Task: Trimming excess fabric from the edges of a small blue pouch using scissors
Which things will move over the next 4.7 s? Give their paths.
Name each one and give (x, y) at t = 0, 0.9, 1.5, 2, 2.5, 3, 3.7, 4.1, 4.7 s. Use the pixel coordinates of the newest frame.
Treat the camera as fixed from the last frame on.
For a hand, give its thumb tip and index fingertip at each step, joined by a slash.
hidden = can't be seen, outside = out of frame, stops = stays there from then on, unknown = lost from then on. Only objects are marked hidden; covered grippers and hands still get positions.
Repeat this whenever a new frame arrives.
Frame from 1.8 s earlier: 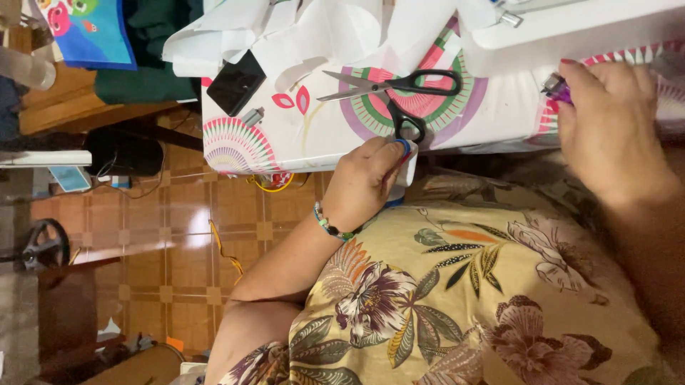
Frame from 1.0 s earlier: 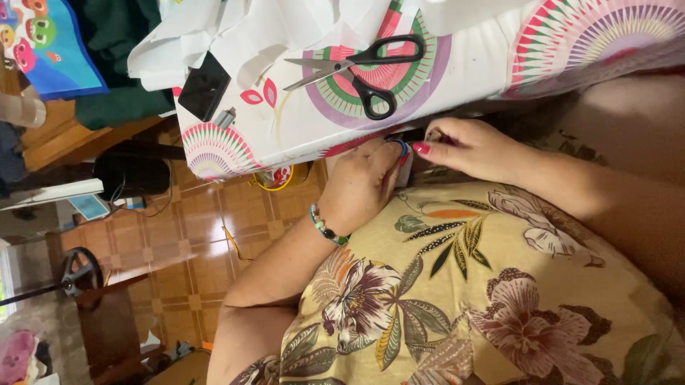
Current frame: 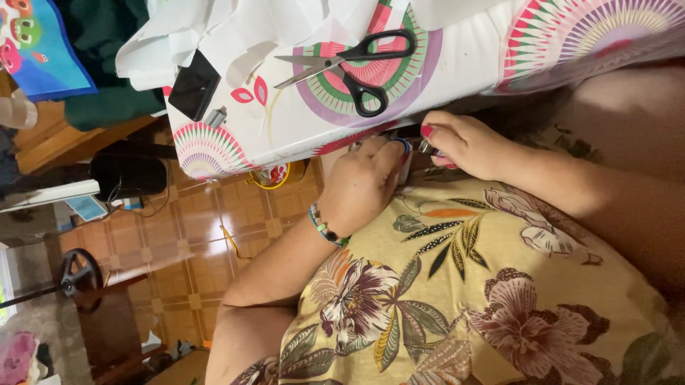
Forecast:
blue cartoon-print fabric pouch: (406, 160) (409, 160) (409, 160) (405, 161) (393, 168) (391, 167) (397, 163) (390, 108) (390, 107)
purple lighter: (435, 152) (435, 152) (434, 153) (442, 151) (433, 177) (470, 157) (437, 142) (447, 95) (497, 41)
left hand: (400, 166)/(403, 151) (401, 164)/(405, 154) (403, 164)/(406, 153) (399, 155)/(404, 149) (391, 149)/(401, 145) (391, 160)/(399, 151) (382, 168)/(406, 166) (354, 159)/(366, 125) (399, 177)/(391, 100)
right hand: (420, 134)/(423, 147) (422, 136)/(432, 153) (421, 138)/(431, 153) (426, 125)/(427, 139) (422, 183)/(394, 141) (435, 160)/(421, 119) (426, 157)/(373, 102) (429, 91)/(421, 83) (446, 77)/(470, 57)

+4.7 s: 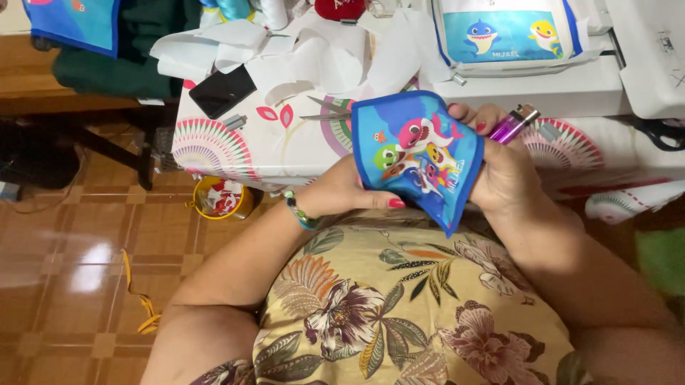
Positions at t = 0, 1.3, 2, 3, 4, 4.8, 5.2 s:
blue cartoon-print fabric pouch: (417, 153) (381, 150) (326, 132) (337, 141) stops
purple lighter: (510, 127) (427, 165) hidden (481, 131) stops
black-handled scissors: (340, 113) (340, 113) (340, 113) (414, 201) (411, 201) stops
left hand: (415, 203)/(412, 151) (389, 154)/(388, 152) (333, 135)/(330, 142) (340, 142)/(331, 146) (338, 141)/(338, 141) (342, 143)/(339, 141) (340, 142)/(341, 134)
right hand: (463, 143)/(479, 136) (397, 178)/(406, 172) (435, 146)/(436, 131) (441, 224)/(417, 194) (433, 222)/(409, 197) (429, 222)/(406, 196) (428, 228)/(402, 196)

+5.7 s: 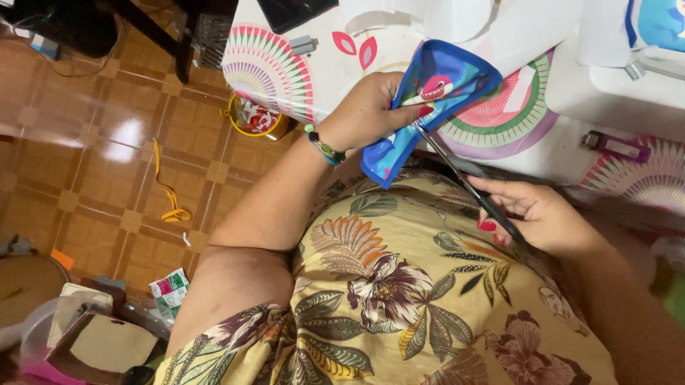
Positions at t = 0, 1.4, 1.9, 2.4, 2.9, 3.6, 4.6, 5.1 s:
right hand: (486, 224)/(471, 181) (480, 221)/(468, 178) (497, 243)/(482, 185) (498, 243)/(481, 186) (496, 241)/(479, 186) (492, 238)/(478, 182) (482, 225)/(473, 178) (498, 240)/(486, 181)

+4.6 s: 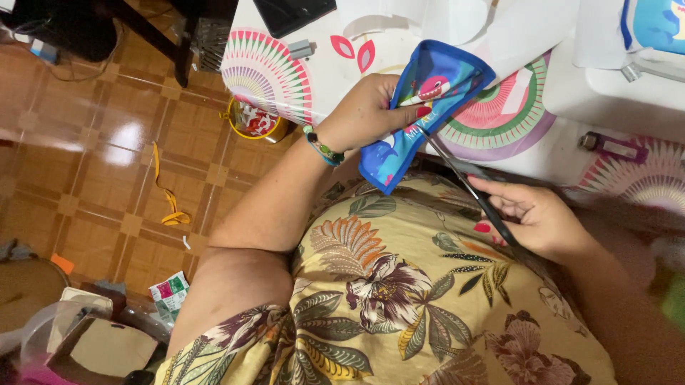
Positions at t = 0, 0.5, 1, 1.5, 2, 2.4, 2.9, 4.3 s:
black-handled scissors: (476, 194) (483, 188) (480, 188) (480, 188) (479, 186) (481, 189) (479, 186) (513, 161)
left hand: (430, 110)/(431, 105) (426, 112)/(432, 106) (425, 113)/(429, 111) (423, 112)/(427, 108) (422, 113)/(418, 111) (421, 112)/(417, 112) (419, 119)/(421, 115) (423, 112)/(427, 107)
right hand: (481, 226)/(471, 179) (497, 241)/(484, 182) (492, 232)/(480, 182) (490, 231)/(479, 181) (492, 237)/(480, 180) (493, 239)/(482, 182) (492, 237)/(481, 181) (511, 204)/(513, 159)

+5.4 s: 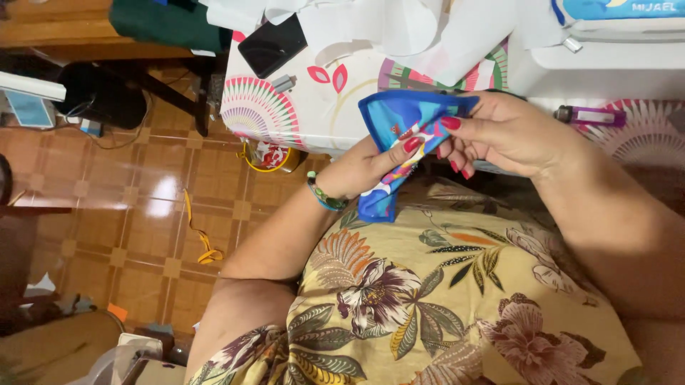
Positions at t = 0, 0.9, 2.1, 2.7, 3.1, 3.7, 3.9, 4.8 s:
blue cartoon-print fabric pouch: (407, 137) (422, 137) (392, 104) (420, 109) (418, 109) (423, 111) (421, 113) (417, 112)
purple lighter: (592, 115) (592, 115) (571, 118) (445, 174) (443, 176) (447, 175) (445, 174) (439, 173)
left hand: (417, 139)/(425, 146) (445, 150)/(453, 133) (397, 111)/(406, 97) (434, 115)/(437, 97) (433, 114)/(438, 107) (436, 120)/(444, 104) (438, 121)/(447, 103) (431, 122)/(440, 105)
right hand: (445, 126)/(437, 131) (448, 118)/(445, 129) (573, 131)/(566, 109) (431, 147)/(428, 176) (429, 188)/(436, 164) (433, 151)/(435, 176) (436, 145)/(435, 164) (431, 146)/(417, 146)

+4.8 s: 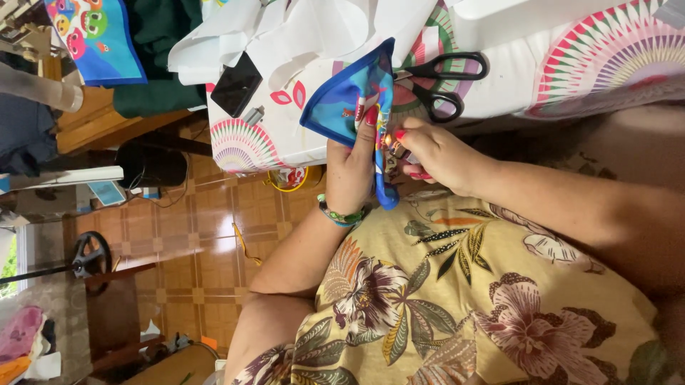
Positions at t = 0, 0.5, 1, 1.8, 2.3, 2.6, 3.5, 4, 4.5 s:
blue cartoon-print fabric pouch: (359, 109) (365, 110) (369, 112) stops
purple lighter: (411, 157) (410, 156) (411, 147) (417, 136) (416, 140) (415, 141) (412, 160) (412, 154) (411, 154)
left hand: (375, 114)/(380, 94) (379, 116)/(384, 96) (382, 120)/(384, 98) (380, 125)/(383, 106) (381, 127)/(383, 108) (380, 126)/(383, 108) (381, 126)/(384, 110) (384, 119)/(391, 102) (381, 114)/(390, 101)
right hand: (394, 133)/(384, 136) (396, 133)/(385, 134) (402, 123)/(390, 125) (410, 112)/(398, 114) (406, 114)/(394, 115) (406, 116)/(393, 117) (397, 135)/(394, 143) (398, 131)/(390, 135) (398, 129)/(390, 136)

